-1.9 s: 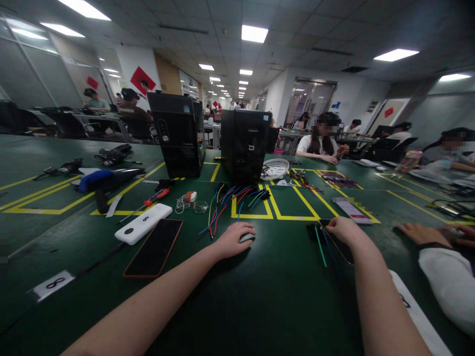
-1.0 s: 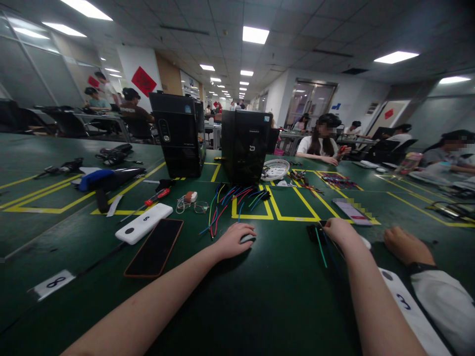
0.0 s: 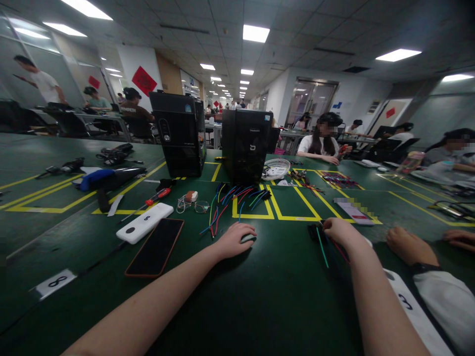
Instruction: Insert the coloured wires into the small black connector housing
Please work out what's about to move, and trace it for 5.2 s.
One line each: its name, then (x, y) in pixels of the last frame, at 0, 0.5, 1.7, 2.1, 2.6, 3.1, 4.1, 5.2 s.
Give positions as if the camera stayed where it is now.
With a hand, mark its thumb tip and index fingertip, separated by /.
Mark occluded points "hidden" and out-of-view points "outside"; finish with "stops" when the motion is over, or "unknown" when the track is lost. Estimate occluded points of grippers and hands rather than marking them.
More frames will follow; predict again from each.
bunch of coloured wires with black ends: (321, 239) (320, 240) (275, 239) (257, 233) (259, 244) (256, 245) (257, 249) (279, 232)
left hand: (253, 243)/(258, 237) (253, 243)/(258, 236) (251, 244)/(248, 233) (249, 239)/(248, 229) (251, 244)/(251, 232) (250, 241)/(249, 230) (252, 241)/(250, 226) (252, 242)/(257, 222)
right hand: (328, 232)/(322, 231) (326, 234)/(319, 234) (250, 238)/(244, 237) (255, 242)/(251, 242) (257, 234)/(254, 237) (252, 243)/(251, 244) (260, 252)/(256, 249) (278, 236)/(283, 230)

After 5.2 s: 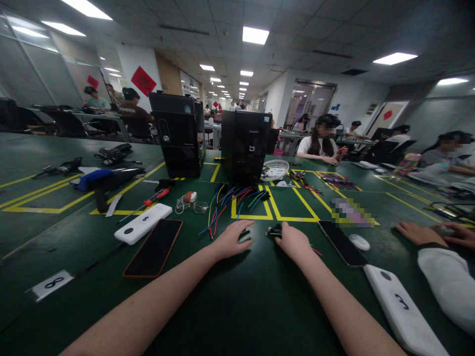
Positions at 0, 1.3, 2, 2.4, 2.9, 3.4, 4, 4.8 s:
bunch of coloured wires with black ends: (278, 232) (315, 227) (319, 234) (319, 234) (318, 234) (319, 235) (318, 234) (260, 237)
left hand: (251, 243)/(256, 223) (250, 243)/(256, 233) (250, 243)/(256, 235) (250, 242)/(255, 236) (250, 242)/(255, 237) (250, 243)/(255, 237) (250, 242)/(255, 237) (253, 246)/(252, 233)
right hand: (277, 237)/(281, 231) (318, 223)/(312, 221) (323, 218)/(321, 219) (325, 225)/(319, 225) (322, 232)/(315, 231) (327, 218)/(328, 220) (319, 221)/(316, 221) (253, 239)/(248, 234)

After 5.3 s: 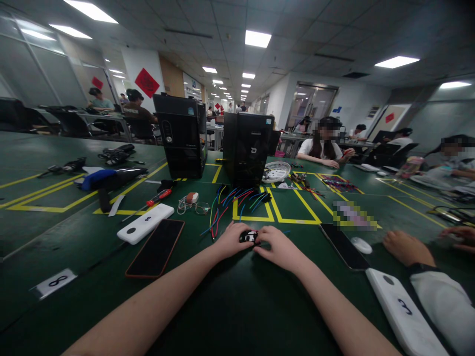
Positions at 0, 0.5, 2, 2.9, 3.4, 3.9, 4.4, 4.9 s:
bunch of coloured wires with black ends: (261, 241) (267, 242) (281, 246) (263, 257) (258, 250) (262, 243) (313, 232) (321, 233)
left hand: (253, 244)/(253, 233) (253, 246)/(254, 234) (254, 250)/(255, 237) (254, 251)/(255, 236) (253, 250)/(255, 236) (255, 254)/(260, 228) (254, 246)/(259, 226) (253, 247)/(259, 229)
right hand: (257, 245)/(257, 245) (261, 233)/(260, 236) (256, 237)/(253, 238) (272, 265)/(264, 253) (263, 256)/(256, 252) (257, 250)/(262, 246) (309, 230)/(315, 235) (324, 220)/(325, 223)

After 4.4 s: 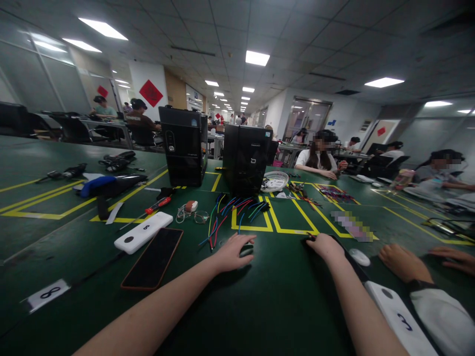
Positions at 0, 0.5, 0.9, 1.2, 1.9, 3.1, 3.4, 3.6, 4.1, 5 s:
bunch of coloured wires with black ends: (312, 242) (319, 243) (319, 244) (318, 245) (317, 248) (322, 252) (322, 252) (323, 252) (323, 251) (307, 241)
left hand: (253, 257)/(258, 237) (253, 258)/(258, 239) (253, 257)/(258, 243) (253, 258)/(258, 244) (253, 257)/(258, 245) (253, 257)/(258, 250) stops
right hand: (307, 240)/(314, 246) (322, 230)/(323, 233) (319, 236)/(316, 233) (318, 238)/(313, 233) (316, 243)/(309, 239) (324, 242)/(321, 242) (324, 243)/(319, 240) (323, 245)/(318, 245) (326, 233)/(325, 230) (304, 233)/(309, 240)

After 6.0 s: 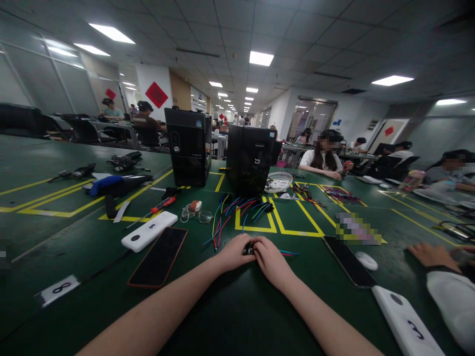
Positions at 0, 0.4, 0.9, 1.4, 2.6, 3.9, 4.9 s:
bunch of coloured wires with black ends: (283, 254) (289, 253) (259, 261) (259, 260) (260, 264) (257, 266) (299, 240)
left hand: (256, 258)/(255, 247) (255, 257)/(256, 247) (257, 258)/(256, 247) (256, 258)/(256, 246) (256, 257)/(257, 244) (254, 250)/(253, 235) (255, 252)/(260, 245)
right hand: (257, 252)/(251, 252) (258, 252)/(253, 251) (265, 252)/(259, 248) (266, 244)/(261, 244) (262, 251)/(258, 253) (267, 267)/(258, 262) (295, 241)/(303, 242)

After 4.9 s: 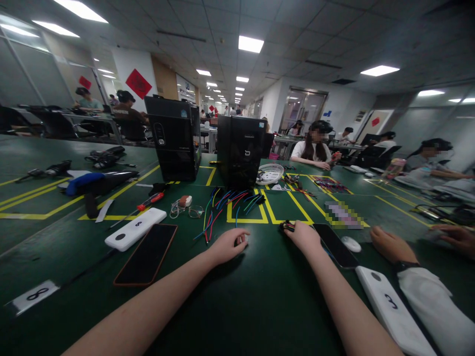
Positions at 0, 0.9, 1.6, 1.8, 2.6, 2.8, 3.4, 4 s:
bunch of coloured wires with black ends: (289, 228) (309, 231) (307, 230) (306, 230) (314, 237) (313, 236) (310, 234) (307, 233)
left hand: (246, 243)/(251, 236) (247, 247)/(250, 248) stops
right hand: (285, 230)/(293, 231) (310, 221)/(313, 224) (307, 221)/(307, 221) (306, 223)/(305, 221) (317, 224)/(314, 221) (316, 226)/(312, 222) (314, 228)/(308, 221) (308, 219)/(307, 220)

